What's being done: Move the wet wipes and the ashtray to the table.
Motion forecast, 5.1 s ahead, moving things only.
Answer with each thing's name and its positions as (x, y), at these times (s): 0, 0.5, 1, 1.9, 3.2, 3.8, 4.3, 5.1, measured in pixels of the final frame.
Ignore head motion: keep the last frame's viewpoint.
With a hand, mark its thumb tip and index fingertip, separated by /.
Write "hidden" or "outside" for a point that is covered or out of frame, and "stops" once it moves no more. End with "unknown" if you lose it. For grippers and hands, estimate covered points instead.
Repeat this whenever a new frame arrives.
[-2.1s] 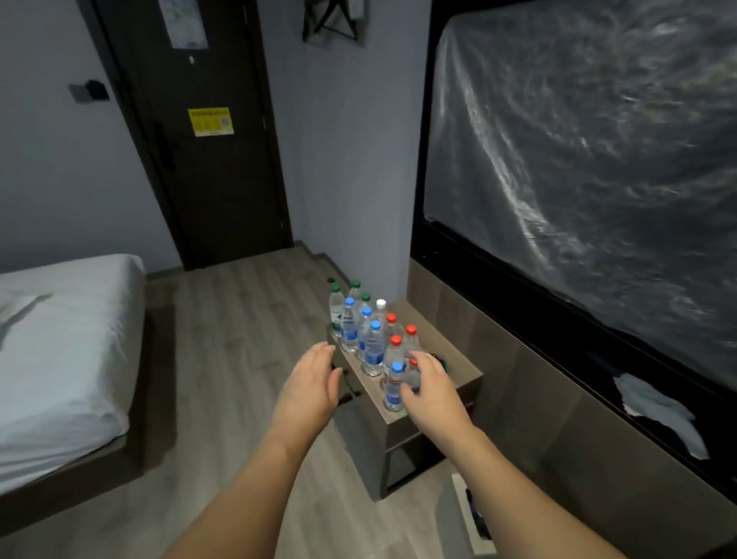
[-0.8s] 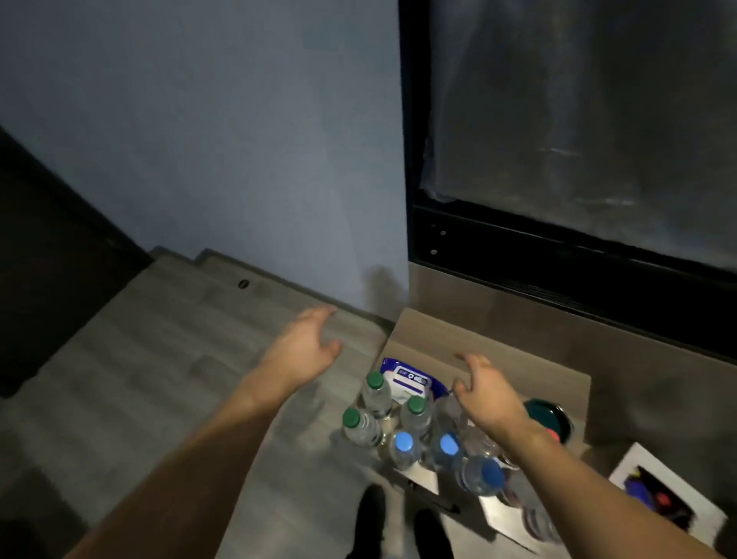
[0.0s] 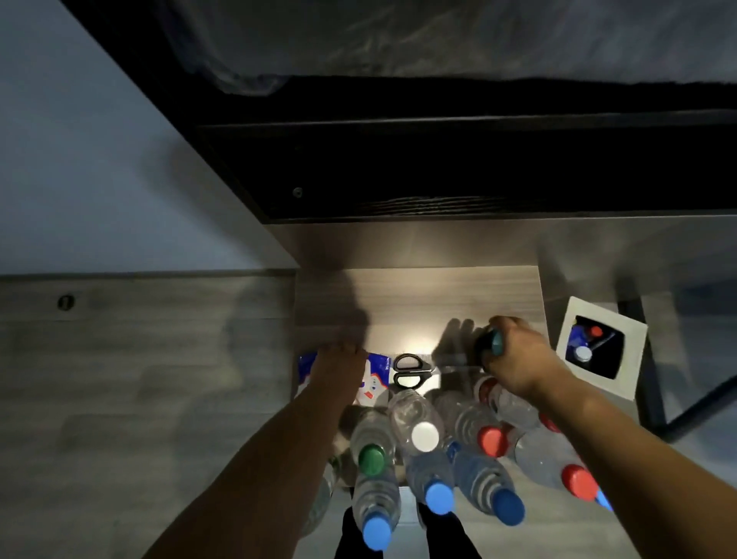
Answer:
blue and white wet wipes pack: (362, 379) (422, 328) (445, 324) outside hidden hidden outside outside
teal glass ashtray: (491, 345) (504, 347) (496, 335) outside outside outside outside outside
left hand: (353, 380)/(356, 350) (407, 349)/(410, 295) (433, 348)/(432, 294) outside unknown
right hand: (484, 356)/(488, 325) (539, 344)/(541, 328) (533, 338)/(537, 327) outside unknown

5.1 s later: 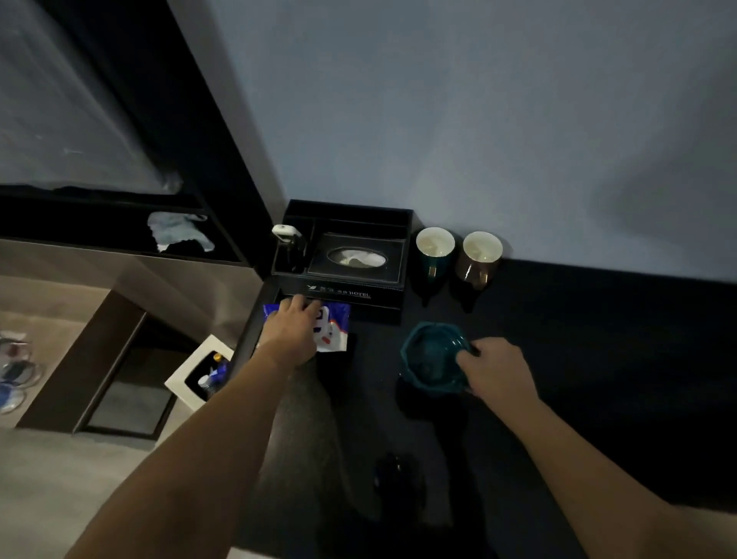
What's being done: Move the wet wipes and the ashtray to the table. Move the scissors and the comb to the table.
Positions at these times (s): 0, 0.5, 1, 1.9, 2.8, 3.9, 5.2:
blue and white wet wipes pack: (319, 326) (308, 311) stops
teal glass ashtray: (436, 357) (452, 335) (457, 309) (471, 286) hidden hidden hidden
left hand: (312, 342)/(317, 299) (379, 329)/(379, 305) (432, 311)/(427, 329) (441, 301)/(434, 292) outside outside outside
right hand: (459, 357)/(463, 374) (472, 334)/(479, 348) (466, 313)/(474, 330) (484, 311)/(489, 299) outside outside outside

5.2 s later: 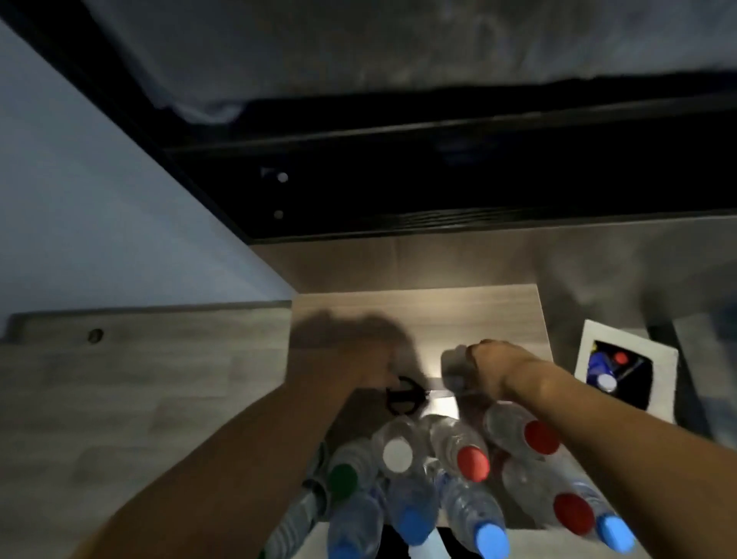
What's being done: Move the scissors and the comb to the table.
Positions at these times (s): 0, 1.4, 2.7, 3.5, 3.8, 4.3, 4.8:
black-handled scissors: (412, 395) (315, 324) hidden hidden hidden hidden outside
left hand: (399, 382)/(395, 363) (306, 332)/(308, 323) unknown
right hand: (463, 391)/(453, 377) (393, 333)/(401, 326) unknown

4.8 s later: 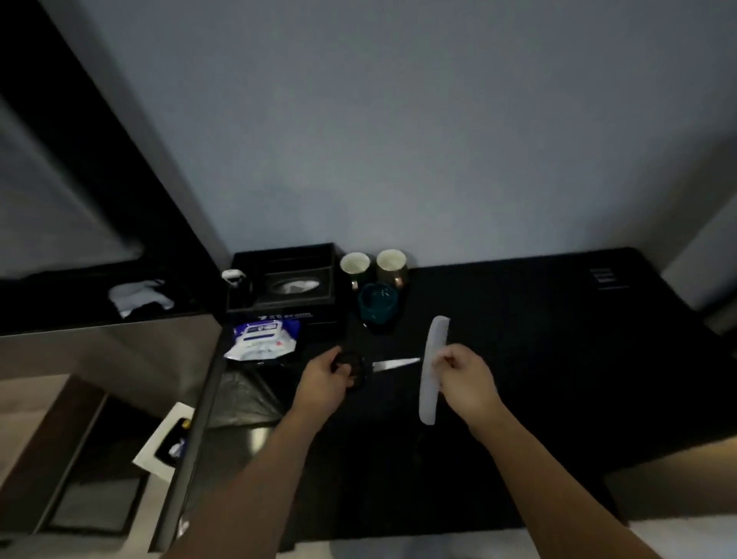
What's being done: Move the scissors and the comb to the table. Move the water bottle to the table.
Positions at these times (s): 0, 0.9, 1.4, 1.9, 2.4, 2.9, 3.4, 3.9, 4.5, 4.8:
black-handled scissors: (367, 368) (341, 333) (325, 331) (328, 333) (328, 333) (328, 333) hidden hidden hidden hidden
white plastic comb: (433, 370) (397, 364) (354, 363) (325, 353) (338, 343) stops
left hand: (346, 363)/(340, 345) (321, 330)/(317, 326) (315, 345)/(324, 331) (294, 338)/(305, 334) (304, 333)/(303, 328) (33, 518)/(4, 499) outside outside outside outside
right hand: (438, 355)/(432, 361) (402, 350)/(396, 352) (361, 348)/(353, 351) (340, 341)/(330, 333) (352, 330)/(344, 315) (144, 445)/(118, 416) outside outside outside outside

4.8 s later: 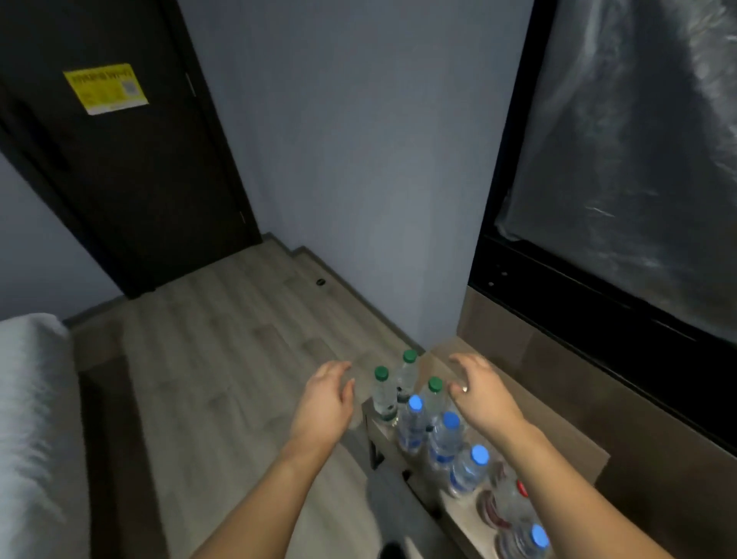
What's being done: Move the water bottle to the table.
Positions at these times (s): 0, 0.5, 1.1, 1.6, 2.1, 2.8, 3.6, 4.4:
green-capped water bottle: (383, 394) (387, 390) (369, 365) (374, 270) (527, 298) hidden hidden hidden
green-capped water bottle: (407, 375) (404, 367) (402, 360) (443, 284) (594, 351) hidden hidden hidden
left hand: (348, 383)/(348, 370) (387, 368)/(386, 357) (359, 351)/(364, 334) (369, 237)/(374, 221) (539, 257)/(562, 238) unknown
right hand: (452, 386)/(449, 359) (415, 353)/(413, 335) (403, 340)/(401, 334) (451, 250)/(461, 239) (634, 313)/(667, 307) unknown

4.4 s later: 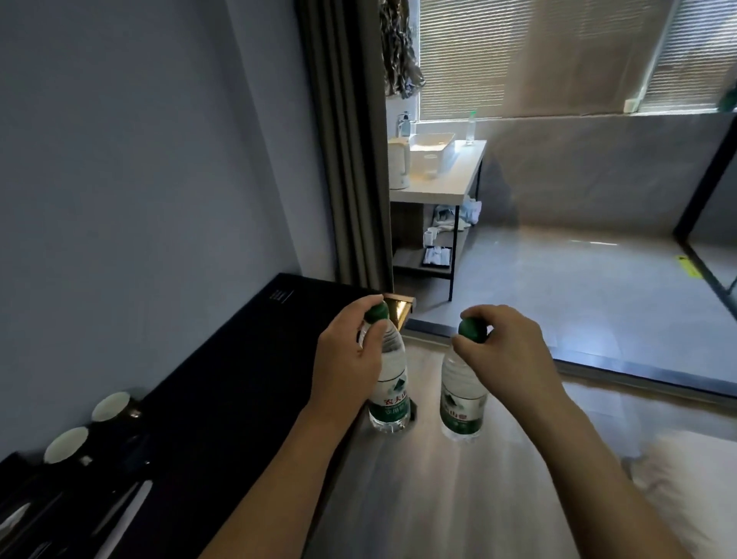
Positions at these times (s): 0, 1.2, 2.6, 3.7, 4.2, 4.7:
green-capped water bottle: (387, 371) (223, 272) (120, 326) (180, 287) hidden hidden
green-capped water bottle: (464, 383) (234, 284) (141, 327) (198, 274) hidden hidden
left hand: (381, 322)/(381, 297) (200, 302)/(185, 294) (114, 354)/(107, 350) (98, 507)/(38, 535) unknown
right hand: (461, 337)/(460, 319) (224, 283)/(211, 281) (137, 334)/(129, 329) (157, 398)/(99, 395) unknown

